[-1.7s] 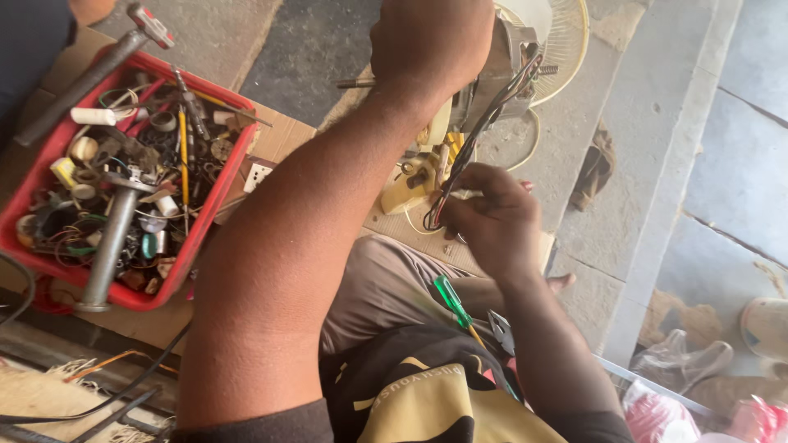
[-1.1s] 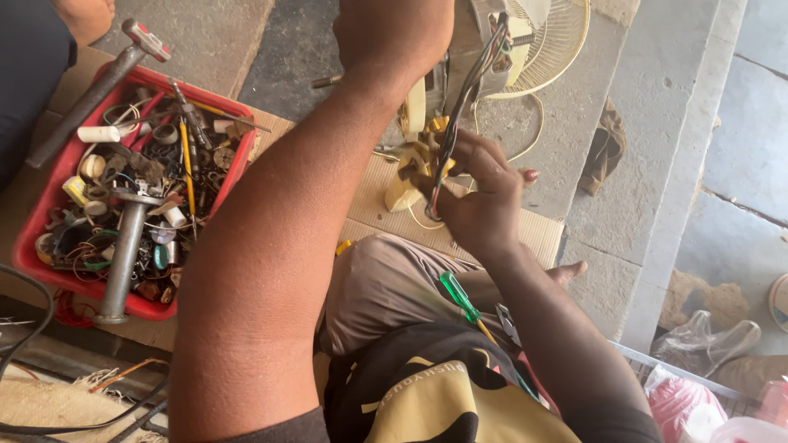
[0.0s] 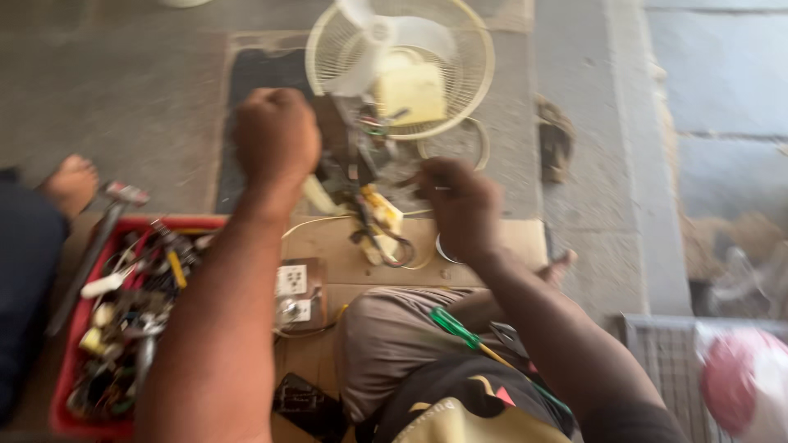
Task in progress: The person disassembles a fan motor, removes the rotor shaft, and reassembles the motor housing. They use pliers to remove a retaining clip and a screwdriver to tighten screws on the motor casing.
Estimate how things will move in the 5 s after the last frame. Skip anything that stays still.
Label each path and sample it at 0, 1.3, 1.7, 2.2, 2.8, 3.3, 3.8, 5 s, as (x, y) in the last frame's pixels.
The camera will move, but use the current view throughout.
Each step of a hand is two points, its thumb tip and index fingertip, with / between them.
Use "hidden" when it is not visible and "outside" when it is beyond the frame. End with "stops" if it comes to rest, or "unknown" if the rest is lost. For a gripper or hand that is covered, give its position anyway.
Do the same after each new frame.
metal fan motor with shaft and wires: (347, 138) (490, 282) (502, 270) (506, 269) (534, 223) (526, 245) (414, 189) (389, 157)
cream plastic motor front cover: (316, 191) (441, 296) (462, 283) (462, 283) (475, 234) (469, 252) (361, 157) hidden
red-handled pliers: (511, 345) (511, 345) (511, 345) (511, 345) (511, 345) (511, 345) (511, 345) (562, 299)
left hand: (282, 95)/(293, 105) (467, 379)/(418, 221) (475, 367)/(432, 210) (476, 356)/(430, 203) (398, 255)/(388, 238) (391, 232)/(377, 269) (454, 195)/(347, 123) (422, 146)/(341, 105)
right hand: (416, 180)/(417, 168) (498, 341)/(477, 230) (506, 328)/(471, 222) (508, 323)/(478, 219) (539, 283)/(517, 181) (530, 308)/(506, 195) (464, 273)/(471, 151) (628, 364)/(591, 333)

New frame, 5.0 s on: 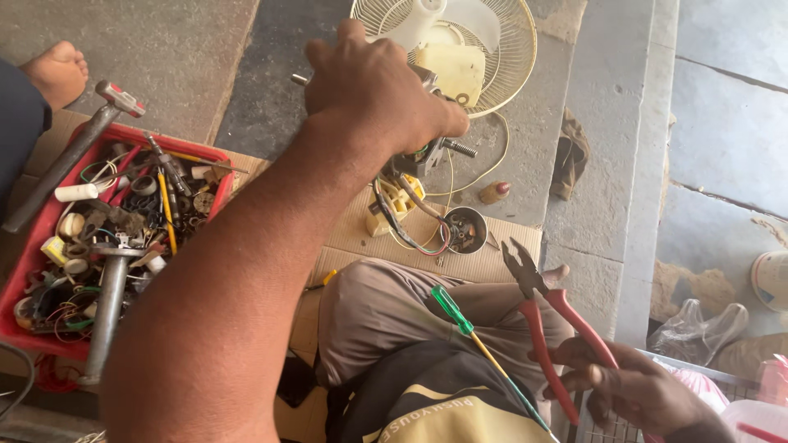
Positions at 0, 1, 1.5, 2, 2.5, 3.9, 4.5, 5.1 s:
metal fan motor with shaft and wires: (421, 129) (441, 119) (447, 114) (472, 104) (469, 102) (454, 115) (377, 134) (379, 157)
cream plastic motor front cover: hidden hidden hidden hidden hidden hidden (337, 58) (355, 90)
red-handled pliers: (545, 310) (581, 197) (577, 195) (584, 233) (592, 231) (591, 285) (503, 298) (489, 357)
left hand: (460, 126)/(384, 62) (480, 118)/(416, 69) (483, 114)/(417, 68) (495, 132)/(442, 89) (496, 126)/(435, 91) (478, 157)/(425, 106) (410, 139)/(361, 72) (388, 110)/(352, 54)
right hand: (592, 382)/(561, 348) (622, 266)/(623, 237) (618, 253)/(627, 211) (636, 305)/(626, 226) (642, 333)/(624, 253) (657, 402)/(645, 295) (545, 362)/(524, 329) (515, 403)/(507, 394)

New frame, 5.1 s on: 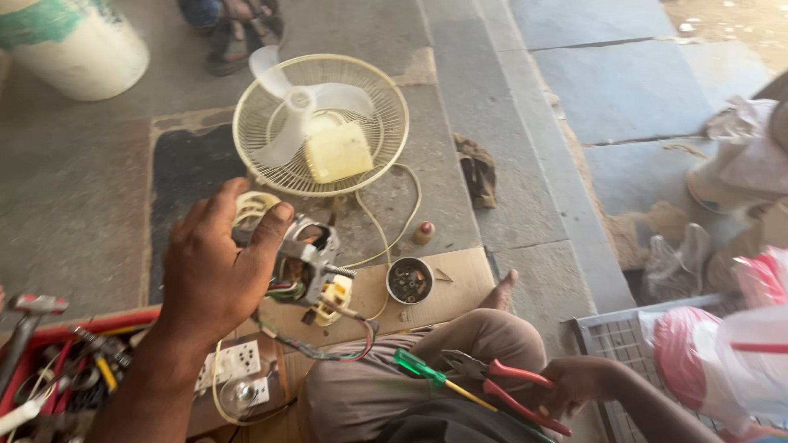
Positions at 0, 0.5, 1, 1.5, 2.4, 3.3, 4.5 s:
metal fan motor with shaft and wires: (299, 256) (353, 247) (332, 270) (321, 274) (314, 297) (434, 284) (414, 296)
cream plastic motor front cover: (252, 212) (292, 211) (281, 224) (270, 228) (237, 234) (354, 234) (342, 213)
left hand: (287, 217)/(239, 182) (327, 213)/(284, 189) (315, 230)/(234, 232) (297, 236)/(223, 224) (258, 247)/(232, 234) (380, 243)/(328, 235) (360, 232)/(321, 218)
right hand: (542, 415)/(533, 408) (386, 193)/(360, 231) (335, 217)/(311, 242) (328, 223)/(306, 249) (327, 246)/(320, 280) (443, 249)/(410, 265) (433, 256)/(404, 267)

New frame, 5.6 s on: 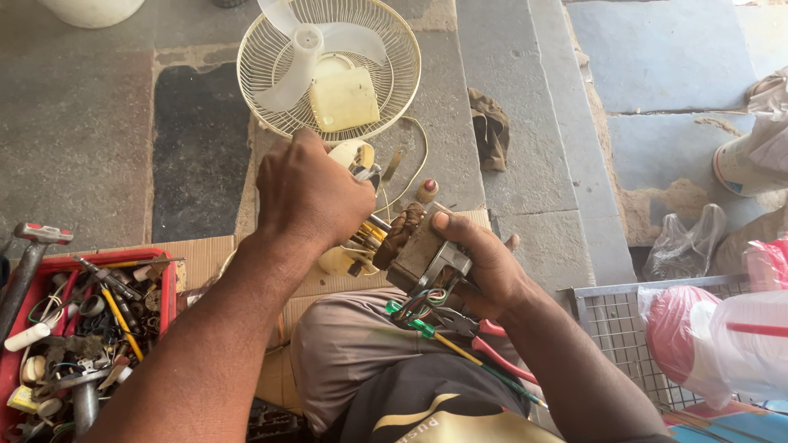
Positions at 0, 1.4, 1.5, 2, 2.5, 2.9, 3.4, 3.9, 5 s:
metal fan motor with shaft and wires: (422, 252) (495, 264) (489, 249) (451, 217) (446, 220) (441, 222) (436, 220) (432, 222) (430, 252)
cream plastic motor front cover: (351, 160) (263, 159) (288, 200) hidden hidden hidden hidden hidden (332, 212)
left hand: (354, 185)/(320, 156) (315, 144)/(284, 133) (310, 161)/(303, 148) (417, 217)/(386, 140) (415, 214)/(387, 139) (406, 213)/(387, 139) (403, 212)/(374, 123) (400, 209)/(391, 164) (367, 213)/(362, 167)
right hand: (444, 217)/(404, 230) (536, 243)/(467, 231) (543, 230)/(465, 214) (508, 192)/(434, 176) (501, 194)/(432, 176) (495, 198)/(429, 179) (487, 196)/(421, 174) (481, 199)/(421, 177) (470, 236)/(421, 202)

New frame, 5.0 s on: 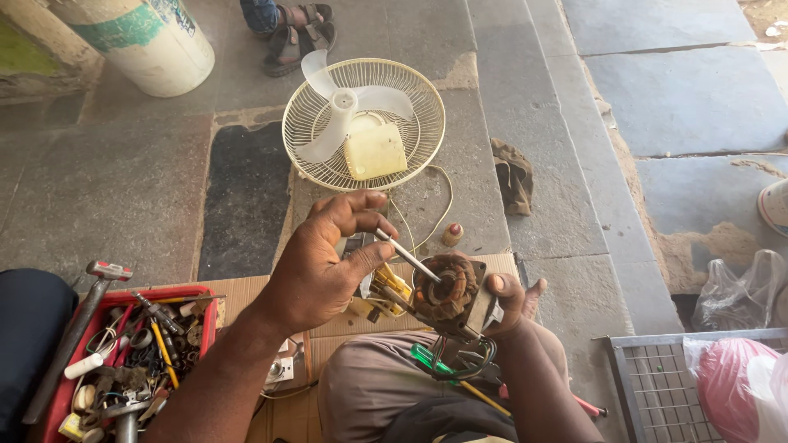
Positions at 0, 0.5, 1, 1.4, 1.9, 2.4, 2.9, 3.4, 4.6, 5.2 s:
metal fan motor with shaft and wires: (453, 293) (467, 297) (489, 295) (483, 296) (485, 293) (482, 297) (473, 294) (487, 292) (516, 318) (491, 308)
cream plastic motor front cover: (359, 252) (352, 257) (363, 242) (368, 238) (368, 260) (358, 209) (361, 213) (344, 211) (387, 212) (371, 214)
left hand: (391, 254)/(388, 211) (386, 252)/(388, 232) (403, 231)/(400, 214) (416, 237)/(409, 222) (411, 236)/(405, 219) (415, 253)/(411, 240) (395, 241)/(415, 227) (393, 227)/(386, 216) (415, 207)/(404, 165) (398, 213)/(388, 171)
right hand: (493, 278)/(445, 244) (508, 282)/(450, 260) (532, 280)/(462, 261) (531, 283)/(463, 261) (532, 281)/(466, 258) (527, 286)/(462, 263) (514, 282)/(455, 262) (533, 275)/(467, 255) (550, 308)/(499, 287) (510, 297)/(490, 272)

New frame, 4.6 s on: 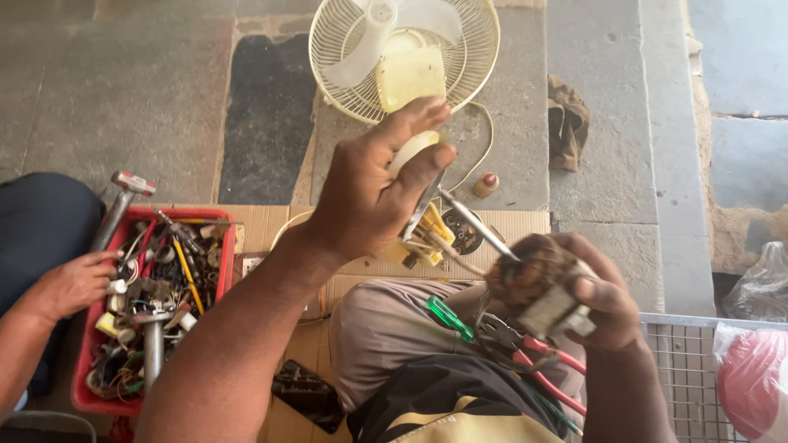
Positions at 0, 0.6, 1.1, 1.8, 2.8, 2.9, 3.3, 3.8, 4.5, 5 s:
metal fan motor with shaft and wires: (539, 287) (513, 271) (507, 264) (447, 253) (377, 226) (375, 220) (434, 206) (463, 202) (466, 205) (495, 223)
cream plastic motor front cover: (415, 158) (396, 158) (398, 161) (380, 165) (354, 172) (349, 167) (391, 149) (413, 150) (405, 168) (435, 213)
left hand: (448, 156)/(441, 103) (427, 161)/(421, 109) (438, 171)/(438, 125) (400, 172)/(407, 135) (373, 177)/(368, 145) (366, 174)/(365, 142) (405, 154)/(400, 122) (423, 127)/(426, 110) (421, 155)/(407, 124) (475, 251)/(426, 164)
right hand: (581, 284)/(526, 252) (537, 264)/(518, 233) (530, 235)/(473, 241) (469, 213)/(454, 216) (404, 182)/(387, 198) (409, 183)/(393, 198) (437, 274)/(476, 176) (473, 260)/(510, 169) (473, 271)/(497, 167) (497, 288)/(501, 175)

